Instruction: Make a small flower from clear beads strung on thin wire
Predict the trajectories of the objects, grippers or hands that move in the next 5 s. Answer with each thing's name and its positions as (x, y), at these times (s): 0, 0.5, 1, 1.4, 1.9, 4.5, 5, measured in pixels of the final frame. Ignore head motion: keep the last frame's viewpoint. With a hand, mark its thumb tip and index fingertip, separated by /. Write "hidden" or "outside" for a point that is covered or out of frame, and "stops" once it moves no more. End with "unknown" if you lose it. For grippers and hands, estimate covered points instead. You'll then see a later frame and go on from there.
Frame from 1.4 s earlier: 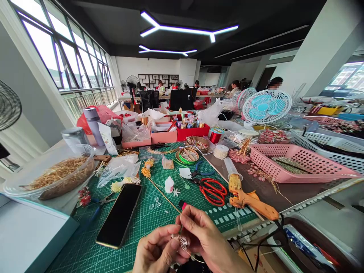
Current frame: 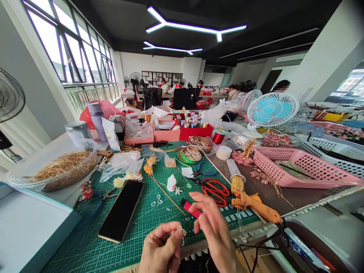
clear bead flower on thin wire: (181, 233) (185, 231) (187, 238) (194, 248) (185, 226) (182, 231) (192, 245)
left hand: (182, 228)/(182, 228) (188, 229)/(182, 228) (189, 229)/(184, 231) (200, 247)/(186, 243) (177, 228)/(180, 229) (189, 239)/(184, 228) (197, 251)/(189, 242)
right hand: (194, 212)/(190, 203) (195, 226)/(192, 223) (190, 218)/(186, 226) (183, 213)/(189, 224) (209, 235)/(206, 245) (195, 233)/(189, 230) (190, 215)/(190, 226)

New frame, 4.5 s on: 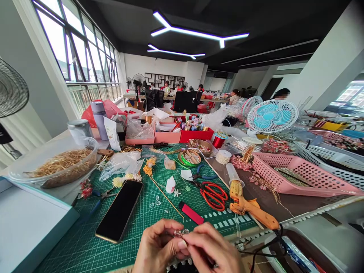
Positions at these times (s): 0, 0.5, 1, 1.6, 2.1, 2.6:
clear bead flower on thin wire: (181, 233) (190, 247) (194, 259) outside (185, 245) (182, 266)
left hand: (187, 241)/(182, 230) (195, 253)/(187, 244) (198, 255)/(196, 257) (198, 257)/(195, 264) (186, 241)/(183, 238) (185, 256)/(180, 255)
right hand: (193, 235)/(187, 232) (189, 216)/(189, 227) (184, 211)/(191, 224) (185, 213)/(189, 226) (187, 230)/(188, 243) (207, 213)/(205, 221)

